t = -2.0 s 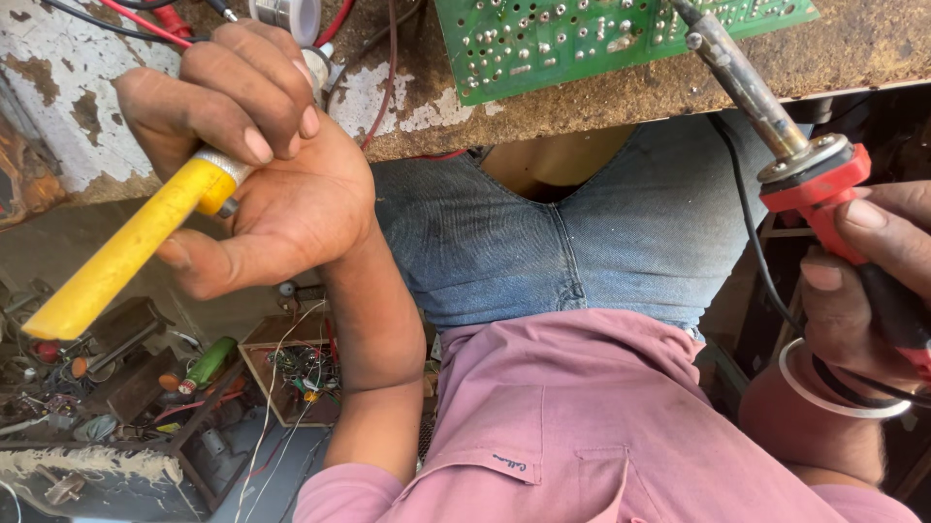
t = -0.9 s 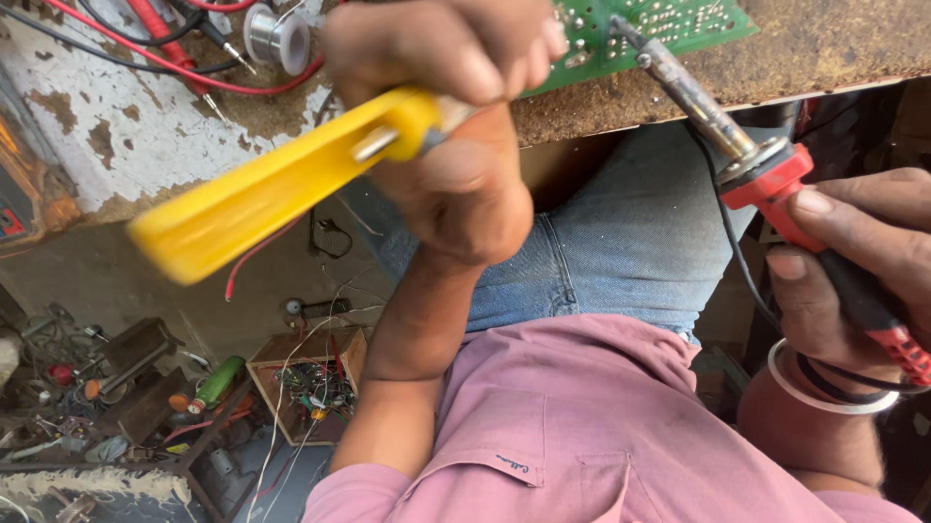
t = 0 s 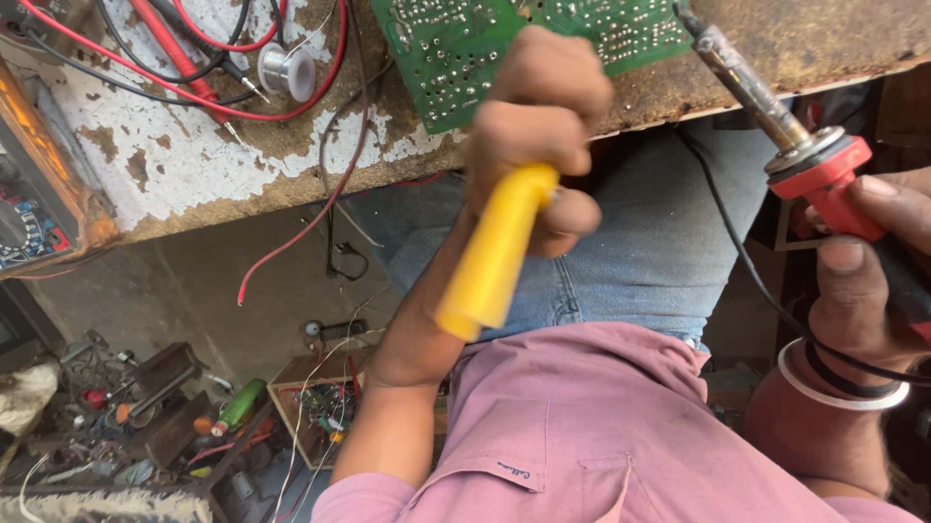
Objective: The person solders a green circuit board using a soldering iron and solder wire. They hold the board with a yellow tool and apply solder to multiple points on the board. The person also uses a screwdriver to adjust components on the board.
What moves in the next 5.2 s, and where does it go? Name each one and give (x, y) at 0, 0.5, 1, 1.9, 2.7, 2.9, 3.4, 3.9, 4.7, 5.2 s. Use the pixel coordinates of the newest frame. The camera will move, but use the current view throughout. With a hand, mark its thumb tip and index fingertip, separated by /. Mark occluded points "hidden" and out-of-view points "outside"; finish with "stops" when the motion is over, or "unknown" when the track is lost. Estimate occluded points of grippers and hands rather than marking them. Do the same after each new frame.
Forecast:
red and black soldering iron: (823, 177) (839, 155) (715, 205) (737, 206) (919, 169) (768, 203) (748, 206) outside outside (927, 56)
yellow and silver desoldering pump: (527, 189) (130, 159) (212, 191) (207, 196) (215, 193) (211, 196) (214, 203) (210, 178) (236, 183) (261, 171)
left hand: (582, 219)/(562, 151) (102, 177)/(185, 129) (223, 227)/(253, 155) (208, 234)/(247, 160) (216, 231)/(253, 158) (211, 231)/(253, 162) (219, 238)/(251, 170) (206, 210)/(243, 149) (245, 198)/(277, 139) (287, 188)/(306, 136)
right hand: (803, 245)/(847, 200) (848, 229)/(880, 181) (735, 265)/(767, 213) (732, 253)/(759, 240) (924, 248)/(904, 186) (821, 292)/(852, 228) (775, 288)/(822, 228) outside outside outside

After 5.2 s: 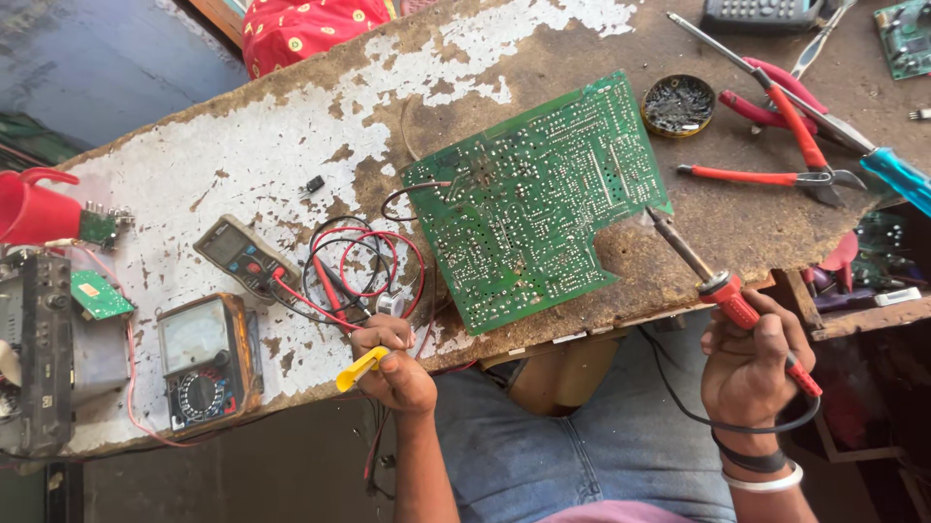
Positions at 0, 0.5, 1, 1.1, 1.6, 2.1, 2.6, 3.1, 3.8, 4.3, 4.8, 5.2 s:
red and black soldering iron: (724, 293) (696, 301) (693, 301) (693, 306) (708, 305) (687, 316) (623, 354) (607, 359) (615, 346) (613, 339) (602, 325) (600, 316)
yellow and silver desoldering pump: (374, 356) (383, 358) (385, 358) (384, 358) (384, 364) (378, 363) (379, 366) (374, 363) (382, 357) (390, 356) (395, 354) (396, 352)
left hand: (389, 360)/(396, 342) (393, 362)/(399, 342) (395, 362)/(404, 344) (395, 362)/(404, 344) (393, 368)/(401, 347) (389, 368)/(394, 349) (391, 367)/(395, 351) (384, 367)/(394, 347) (391, 361)/(400, 340) (406, 357)/(407, 339) (415, 350)/(410, 340) (416, 351)/(411, 339)
right hand: (775, 321)/(744, 300) (727, 326)/(722, 307) (733, 324)/(719, 306) (732, 327)/(719, 308) (759, 333)/(728, 302) (725, 333)/(706, 321) (660, 363)/(641, 350) (637, 371)/(625, 355) (653, 340)/(624, 343) (646, 328)/(619, 334) (632, 319)/(615, 316) (629, 307)/(612, 306)

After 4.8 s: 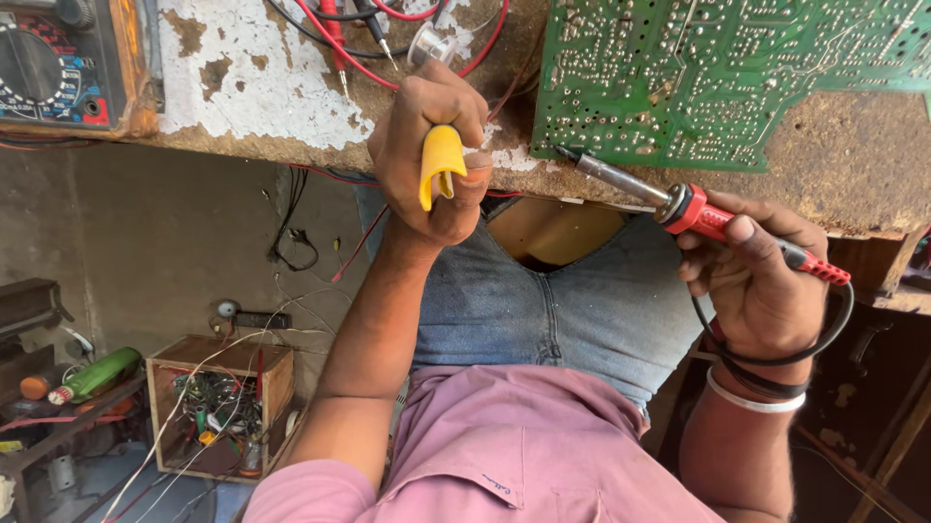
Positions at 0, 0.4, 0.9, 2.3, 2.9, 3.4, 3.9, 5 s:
red and black soldering iron: (691, 212) (697, 200) (705, 192) (694, 284) (653, 284) (670, 278) (665, 276) (655, 273)
yellow and silver desoldering pump: (441, 145) (443, 143) (445, 145) (420, 127) (413, 120) (406, 115) (365, 100) (386, 221)
left hand: (487, 156)/(464, 130) (488, 159)/(465, 128) (484, 163)/(463, 128) (441, 148)/(455, 115) (433, 142)/(447, 111) (423, 142)/(448, 108) (380, 134)/(409, 87) (408, 258)/(419, 203)
right hand: (744, 225)/(713, 208) (753, 209)/(721, 195) (769, 192)/(735, 177) (709, 322)/(738, 291) (648, 313)/(670, 303) (662, 314)/(690, 295) (660, 306)/(684, 289) (652, 302)/(682, 282)

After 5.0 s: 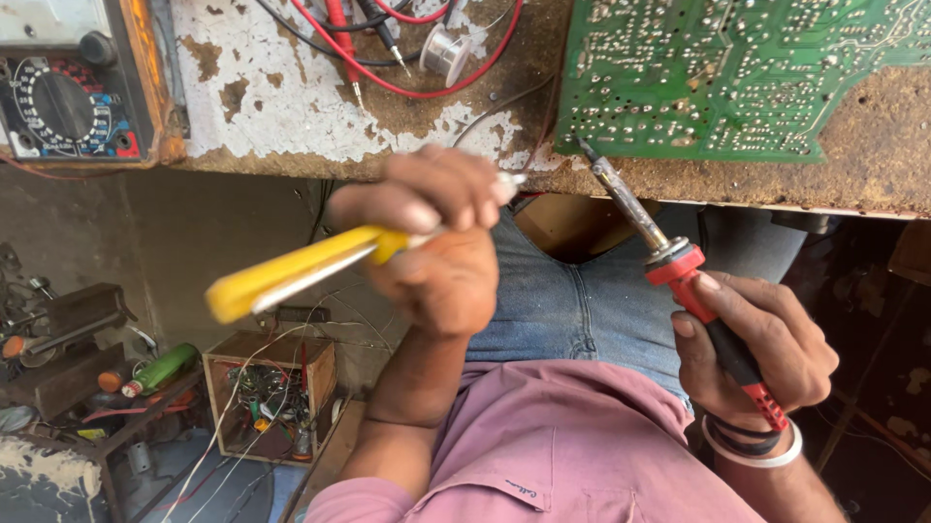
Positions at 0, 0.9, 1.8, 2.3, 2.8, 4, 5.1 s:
red and black soldering iron: (678, 269) (672, 275) outside hidden hidden (809, 177) (801, 179)
yellow and silver desoldering pump: (381, 241) (463, 199) (359, 137) (372, 150) (381, 144) (384, 168) (389, 162)
left hand: (403, 281)/(417, 218) (500, 238)/(506, 178) (329, 158)/(384, 129) (370, 181)/(403, 134) (379, 171)/(405, 125) (423, 160)/(433, 157) (423, 153)/(436, 153)
right hand: (676, 300)/(708, 278) (668, 306)/(702, 283) outside/(917, 314) outside outside (779, 238)/(827, 204) (786, 237)/(828, 205)

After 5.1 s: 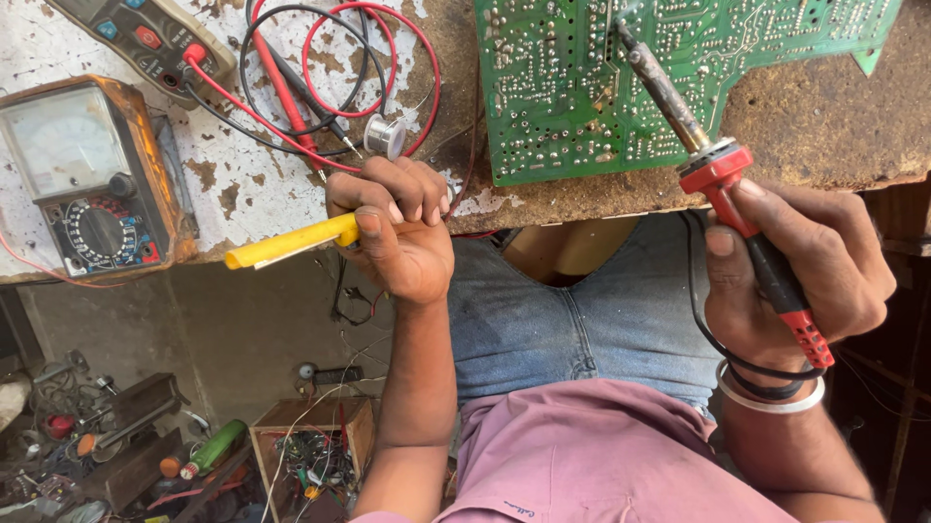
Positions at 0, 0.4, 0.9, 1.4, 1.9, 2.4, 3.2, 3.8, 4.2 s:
red and black soldering iron: (717, 174) (725, 167) (724, 167) (718, 170) (712, 172) (728, 163) (707, 158) (694, 163) (695, 167)
yellow and silver desoldering pump: (342, 230) (342, 227) (341, 225) (343, 225) (343, 225) (344, 225) (335, 186) (547, 26) (515, 19)
right hand: (715, 229)/(748, 193) (719, 227)/(759, 188) (718, 228)/(755, 187) (709, 231)/(746, 190) (709, 235)/(746, 190) (743, 228)/(768, 192) (708, 220)/(736, 172) (699, 213)/(724, 183) (700, 216)/(726, 182)

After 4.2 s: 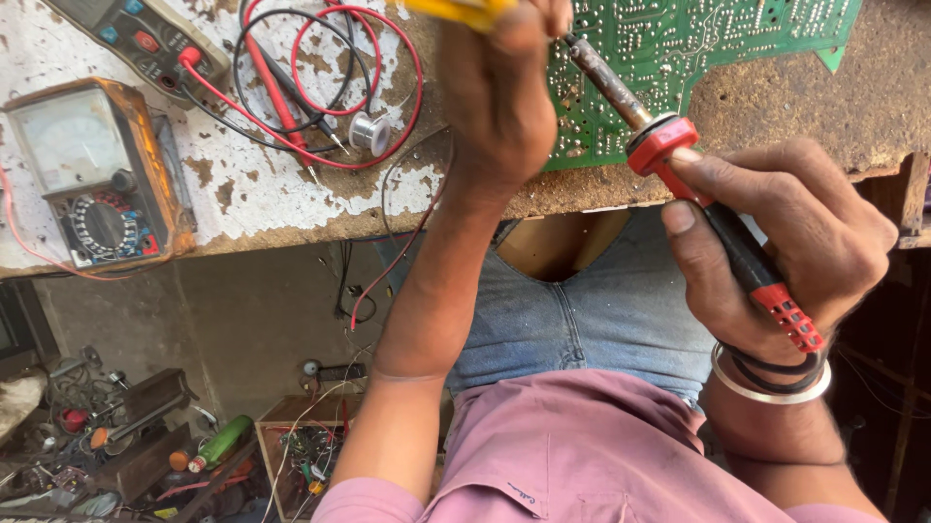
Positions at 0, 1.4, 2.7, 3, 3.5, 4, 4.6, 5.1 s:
red and black soldering iron: (666, 150) outside (683, 177) (676, 167) (685, 161) (682, 154) (676, 158) (755, 176)
yellow and silver desoldering pump: (487, 9) outside outside outside outside outside outside outside
left hand: (520, 18)/(546, 32) outside outside outside outside outside outside outside
right hand: (672, 197)/(696, 164) outside (677, 227)/(721, 191) (674, 212)/(715, 181) (710, 205)/(728, 176) (698, 197)/(725, 161) (687, 198)/(719, 163) (776, 235)/(800, 194)

